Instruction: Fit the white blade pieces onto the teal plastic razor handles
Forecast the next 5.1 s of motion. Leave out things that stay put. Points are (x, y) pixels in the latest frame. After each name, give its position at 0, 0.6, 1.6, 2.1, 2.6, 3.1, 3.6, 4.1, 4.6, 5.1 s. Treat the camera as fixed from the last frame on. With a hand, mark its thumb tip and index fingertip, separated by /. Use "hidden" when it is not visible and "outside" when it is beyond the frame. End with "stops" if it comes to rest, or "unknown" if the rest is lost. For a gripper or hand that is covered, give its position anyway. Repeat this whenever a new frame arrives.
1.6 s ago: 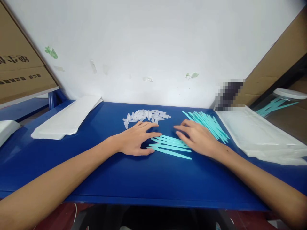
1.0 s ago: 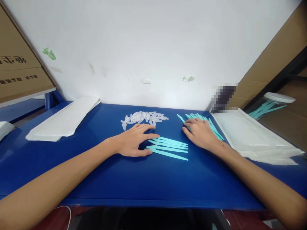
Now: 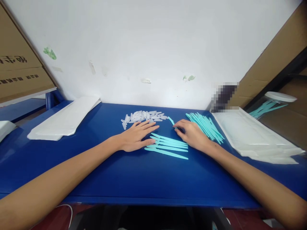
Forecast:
teal razor handle: hidden hidden hidden hidden hidden hidden (201, 127) (188, 126) (174, 133) (172, 134)
teal razor handle: hidden hidden hidden hidden (196, 123) (172, 134) stops
teal razor handle: hidden hidden (176, 130) (172, 137) stops
teal razor handle: (177, 128) (172, 139) stops
right hand: (177, 129)/(172, 129) (178, 130)/(174, 127) (173, 129)/(172, 129) (182, 125)/(179, 123) (193, 122)/(194, 125) (170, 134)/(164, 129) (194, 122)/(195, 124) (188, 125)/(187, 128) (174, 135)/(169, 133) (189, 126)/(192, 126)

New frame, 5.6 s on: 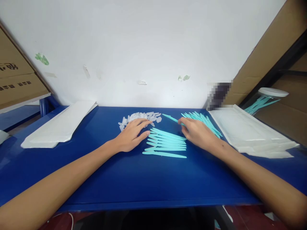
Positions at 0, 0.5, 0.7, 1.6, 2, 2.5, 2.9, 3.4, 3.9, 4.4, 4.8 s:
teal razor handle: (176, 121) (170, 132) (171, 133) (169, 133) (167, 131) (165, 128) stops
left hand: (150, 133)/(154, 123) (149, 135)/(156, 125) (145, 130)/(151, 127) (146, 130)/(145, 130) (145, 126)/(147, 127) (147, 127)/(149, 128) (146, 128)/(150, 130) (144, 130)/(143, 127) (142, 131)/(143, 134) (144, 131)/(148, 131) (145, 131)/(147, 129)
right hand: (185, 128)/(179, 125) (174, 131)/(174, 132) (173, 135)/(176, 136) (171, 134)/(173, 135) (170, 131)/(170, 132) (170, 128)/(168, 130) (162, 128)/(162, 132) (169, 128)/(169, 126) (174, 137)/(177, 138) (174, 133)/(174, 136) (172, 138)/(173, 140)

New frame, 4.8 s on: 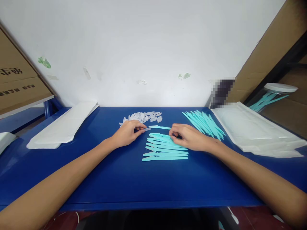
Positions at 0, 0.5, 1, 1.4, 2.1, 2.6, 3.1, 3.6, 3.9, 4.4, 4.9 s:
teal razor handle: (172, 136) (169, 129) (167, 130) (167, 130) (165, 130) stops
teal razor handle: (167, 139) (167, 139) (167, 139) (167, 139) (167, 139) (167, 138) (169, 135) (167, 132) stops
white blade piece: hidden hidden hidden hidden hidden hidden (145, 129) (146, 128) (146, 129) (148, 133) (152, 131)
left hand: (145, 130)/(148, 129) (147, 131)/(147, 132) (148, 131)/(148, 132) (148, 130)/(148, 132) (150, 129)/(152, 130) (140, 128)/(142, 124) (142, 130)/(145, 130) (145, 129)/(148, 128) (144, 131)/(146, 131) (146, 132)/(149, 133) (149, 129)/(151, 130)
right hand: (173, 137)/(174, 139) (172, 130)/(168, 129) (171, 130)/(166, 131) (171, 129)/(168, 131) (166, 130)/(163, 132) (170, 138)/(169, 138) (175, 136)/(175, 140) (172, 133)/(172, 135) (172, 133)/(169, 133) (170, 133)/(168, 133) (167, 133)/(164, 134)

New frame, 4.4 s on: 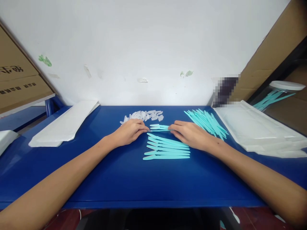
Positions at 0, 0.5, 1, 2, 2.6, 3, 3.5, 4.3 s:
teal razor handle: (168, 139) (168, 139) (168, 139) (171, 132) (169, 131) (169, 131) (167, 134) (167, 132)
white blade piece: hidden hidden hidden (144, 127) (149, 133) (152, 132) (156, 134) (155, 132)
left hand: (147, 130)/(150, 131) (150, 127)/(152, 128) (143, 123)/(146, 117) (147, 129)/(143, 129) (149, 132)/(150, 133) (149, 133)/(151, 134) (153, 134)/(154, 134) (142, 126)/(144, 123)
right hand: (172, 131)/(169, 132) (168, 132)/(165, 132) (168, 142)/(166, 140) (175, 135)/(175, 136) (172, 134)/(170, 136) (173, 133)/(171, 135) (168, 134)/(168, 137) (171, 138)/(168, 137)

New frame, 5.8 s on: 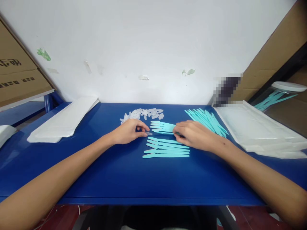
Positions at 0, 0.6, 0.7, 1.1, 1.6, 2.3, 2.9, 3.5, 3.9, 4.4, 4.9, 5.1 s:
teal razor handle: (168, 141) (168, 141) (168, 141) (168, 141) (168, 141) (167, 139) (171, 136) (169, 135) (169, 134) (170, 137) stops
white blade piece: (149, 134) (151, 133) (152, 133) (156, 135) (155, 132) stops
white blade piece: hidden hidden hidden hidden hidden (145, 126) (145, 131) (149, 135) (150, 134) (156, 136) (153, 135) (153, 135)
left hand: (149, 135)/(150, 133) (150, 134)/(151, 135) (151, 134)/(152, 135) (154, 135)/(154, 137) (143, 122)/(142, 122) (139, 127)/(147, 129) (144, 131)/(147, 133) (147, 137)/(148, 137) (148, 136)/(150, 135) (155, 137)/(156, 136) (145, 124)/(149, 123) (144, 126)/(146, 126)
right hand: (177, 134)/(178, 138) (175, 132)/(177, 136) (175, 133)/(176, 137) (168, 135)/(170, 139) (171, 132)/(171, 132) (174, 140)/(174, 142) (178, 138)/(179, 139) (176, 137)/(173, 137) (177, 136)/(173, 137) (171, 138)/(170, 141) (172, 142)/(171, 141) (173, 145)/(173, 147)

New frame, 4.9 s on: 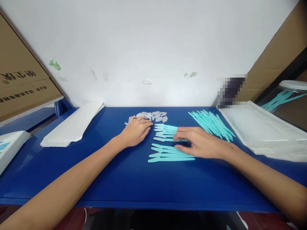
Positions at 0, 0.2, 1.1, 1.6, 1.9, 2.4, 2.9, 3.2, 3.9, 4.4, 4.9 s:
teal razor handle: (172, 148) (173, 147) (177, 140) (176, 140) (174, 142) (172, 142) stops
teal razor handle: (172, 151) (172, 151) (172, 151) (172, 151) (172, 151) (172, 151) (172, 152) (174, 147) (176, 141) (173, 145) (175, 141)
white blade piece: hidden (147, 129) (156, 141) (157, 141) (160, 142) (157, 140) stops
white blade piece: hidden hidden hidden hidden hidden hidden (139, 124) (141, 127) (150, 147) (157, 146) (159, 142)
left hand: (149, 127)/(153, 126) (148, 129)/(150, 129) (153, 142)/(154, 143) (155, 143)/(156, 143) (158, 144)/(158, 145) (149, 135)/(151, 134) (138, 125)/(135, 126) (138, 129)/(136, 131) (145, 147)/(147, 150) (152, 147)/(153, 149) (156, 137)/(156, 134)
right hand: (177, 145)/(176, 144) (177, 148)/(178, 150) (183, 141)/(183, 144) (183, 143)/(183, 145) (177, 143)/(177, 147) (176, 142)/(176, 143) (175, 154)/(179, 154) (179, 150)/(180, 151) (178, 143)/(180, 144) (176, 147)/(177, 149) (179, 141)/(181, 143)

